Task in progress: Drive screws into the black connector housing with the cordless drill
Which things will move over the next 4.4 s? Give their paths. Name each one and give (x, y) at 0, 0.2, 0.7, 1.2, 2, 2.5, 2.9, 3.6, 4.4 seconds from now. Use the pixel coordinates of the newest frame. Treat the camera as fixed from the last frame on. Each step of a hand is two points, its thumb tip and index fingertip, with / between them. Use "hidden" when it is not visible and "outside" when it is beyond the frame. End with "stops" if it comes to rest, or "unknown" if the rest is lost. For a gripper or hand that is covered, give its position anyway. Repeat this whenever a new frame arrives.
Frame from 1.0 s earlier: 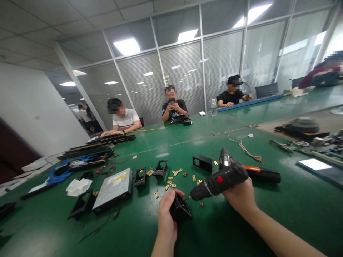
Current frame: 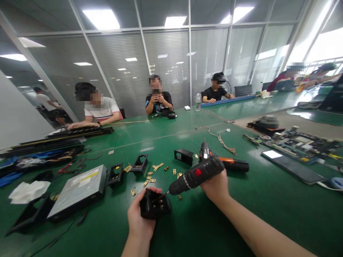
black cordless drill with red switch: (199, 175) (200, 175) (203, 174) (205, 175) (209, 177) (209, 177) (210, 178) (210, 177) (208, 175)
left hand: (146, 189)/(153, 190) (147, 189)/(154, 189) (143, 190)/(152, 188) (142, 191)/(152, 192) (143, 191)/(155, 194) (145, 191)/(156, 192) (141, 192)/(152, 193) (139, 196)/(150, 196) (140, 196)/(148, 196)
right hand: (200, 173)/(203, 169) (200, 173)/(203, 169) (201, 172)/(203, 169) (203, 173)/(205, 170) (202, 172)/(207, 161) (202, 173)/(207, 162) (203, 173)/(207, 163) (203, 172)/(207, 161) (203, 173)/(206, 171)

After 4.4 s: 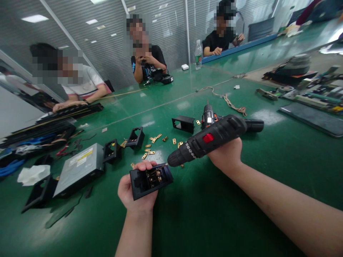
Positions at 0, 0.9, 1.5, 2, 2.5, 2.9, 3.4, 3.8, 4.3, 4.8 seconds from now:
left hand: (129, 173)/(141, 171) (129, 173)/(140, 170) (129, 172)/(141, 169) (130, 172)/(140, 169) (133, 171)/(145, 169) (134, 172)/(148, 170) (133, 173)/(146, 169) (135, 174)/(147, 170) (116, 168)/(145, 157) (121, 166)/(146, 155)
right hand: (204, 139)/(208, 137) (203, 138)/(208, 129) (203, 139)/(207, 133) (203, 140)/(207, 134) (204, 140)/(207, 132) (204, 137)/(209, 124) (204, 139)/(208, 132) (202, 140)/(207, 137) (202, 138)/(206, 133) (204, 138)/(207, 135)

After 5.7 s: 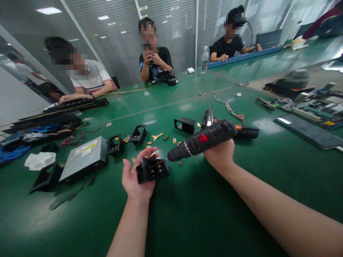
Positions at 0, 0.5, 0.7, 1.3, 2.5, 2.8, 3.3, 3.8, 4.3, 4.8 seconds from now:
black cordless drill with red switch: (205, 141) (204, 140) (205, 140) (204, 140) (200, 144) (200, 144) (198, 144) (205, 176) (237, 228) outside
black connector housing with brass terminals: (153, 170) (152, 170) (153, 169) (153, 169) (149, 172) (152, 174) (153, 177) (148, 200) (150, 229) (147, 233)
left hand: (122, 157)/(149, 150) (118, 159)/(148, 150) (121, 158)/(148, 150) (131, 157)/(148, 150) (133, 158)/(145, 154) (142, 159)/(149, 159) (143, 160)/(149, 160) (137, 181)/(142, 184) (144, 200)/(149, 207) (144, 204)/(146, 209)
right hand: (201, 140)/(205, 135) (202, 140)/(204, 138) (202, 141)/(204, 135) (201, 140)/(204, 137) (199, 144)/(202, 139) (199, 145)/(203, 142) (200, 147)/(206, 143) (214, 185)/(219, 172) outside/(243, 229) unknown

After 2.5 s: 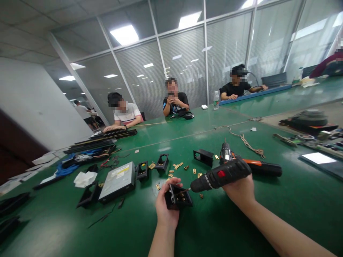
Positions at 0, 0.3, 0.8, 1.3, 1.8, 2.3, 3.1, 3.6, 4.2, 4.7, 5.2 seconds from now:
black cordless drill with red switch: (223, 176) (223, 176) (221, 176) (232, 210) outside outside outside outside hidden outside (225, 225)
black connector housing with brass terminals: (178, 198) (180, 200) (180, 204) (176, 228) outside outside (183, 251) (188, 253) (182, 212) (174, 202) (155, 194)
left hand: (166, 183)/(174, 180) (172, 185)/(177, 185) (172, 186)/(177, 186) (167, 205)/(172, 209) (175, 226)/(181, 233) (176, 229)/(178, 235) (164, 232)/(180, 229) (168, 221)/(185, 230) (170, 208)/(180, 201) (162, 196)/(172, 191) (134, 196)/(154, 185)
right hand: (222, 175)/(224, 171) (222, 176)/(225, 175) (224, 179)/(229, 175) (243, 221)/(246, 208) outside unknown

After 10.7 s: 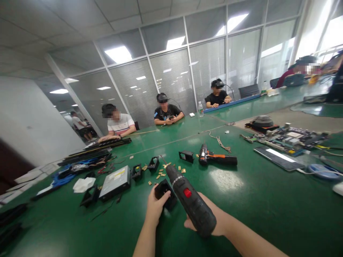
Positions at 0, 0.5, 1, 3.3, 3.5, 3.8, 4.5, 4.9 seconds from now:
black cordless drill with red switch: (192, 202) (190, 207) hidden (179, 234) stops
black connector housing with brass terminals: (166, 194) (151, 191) (149, 194) hidden (148, 190) stops
left hand: (169, 191)/(163, 185) (142, 186)/(152, 184) (140, 186)/(152, 185) unknown
right hand: (185, 231)/(181, 205) (178, 229)/(185, 218) unknown

